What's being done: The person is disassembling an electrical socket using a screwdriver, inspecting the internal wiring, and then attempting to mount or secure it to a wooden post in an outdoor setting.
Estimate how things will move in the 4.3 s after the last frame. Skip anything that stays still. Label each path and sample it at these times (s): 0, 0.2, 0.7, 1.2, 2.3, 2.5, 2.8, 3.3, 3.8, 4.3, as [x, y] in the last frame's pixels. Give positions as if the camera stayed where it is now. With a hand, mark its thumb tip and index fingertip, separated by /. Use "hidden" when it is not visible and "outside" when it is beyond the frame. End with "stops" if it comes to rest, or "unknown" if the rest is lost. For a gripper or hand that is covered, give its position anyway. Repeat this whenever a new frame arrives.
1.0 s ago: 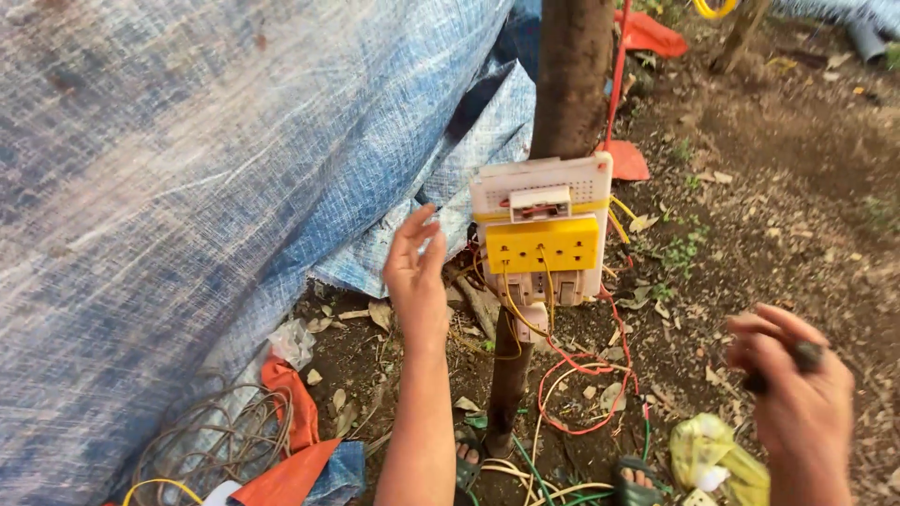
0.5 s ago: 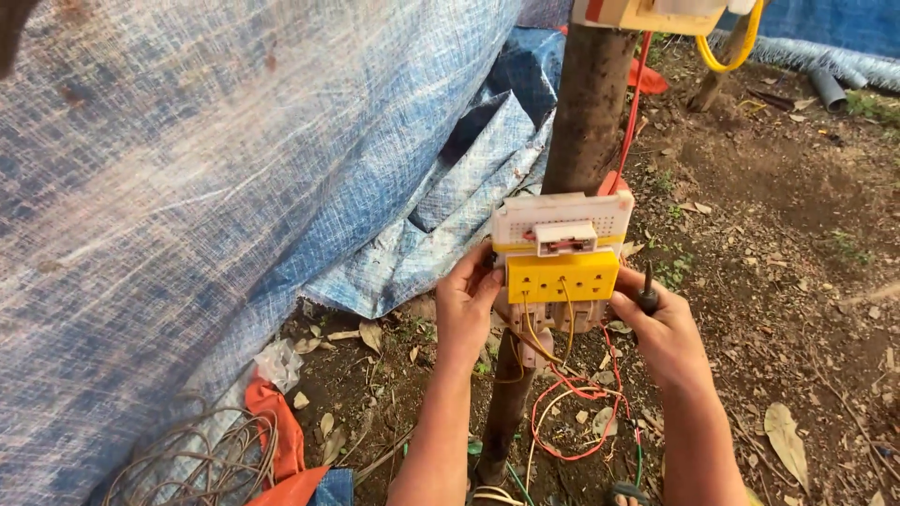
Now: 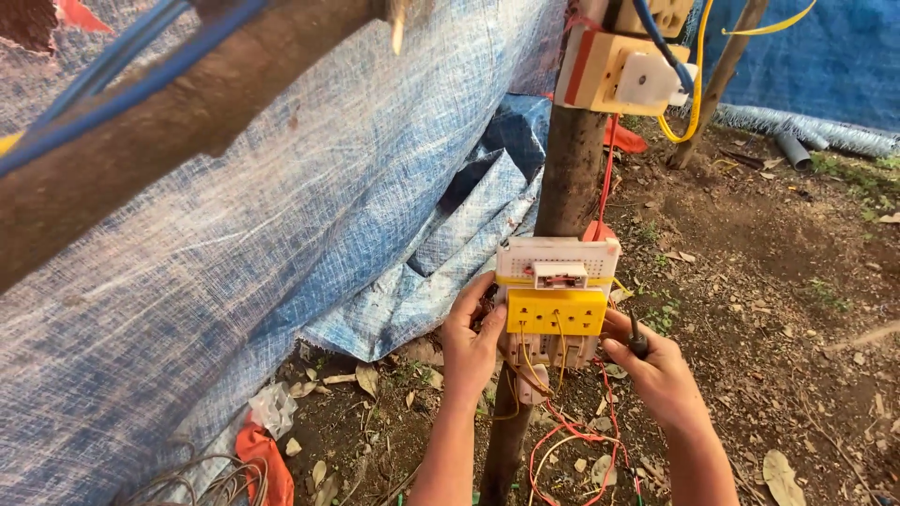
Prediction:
black-handled screwdriver: [637, 342] [647, 342] [648, 346] [658, 349] [690, 372] [694, 383] [717, 398] [738, 410] stops
white plug with blue cable: [651, 79] [651, 79] [651, 79] [651, 79] [651, 79] [651, 79] [651, 79] [663, 88] [670, 64] [653, 72]
left hand: [506, 311]/[492, 275] [509, 314]/[496, 277] [511, 318]/[494, 277] [509, 317]/[492, 280] [384, 442]/[381, 421] [389, 443]/[386, 433] [566, 183]/[562, 134] [645, 112]/[659, 55] [637, 86]/[654, 49] [619, 94]/[633, 58]
right hand: [607, 348]/[601, 309] [614, 351]/[608, 312] [615, 354]/[607, 317] [624, 352]/[613, 319] [648, 374]/[633, 339] [650, 386]/[633, 347] [668, 398]/[651, 357] [687, 408]/[671, 364] stops

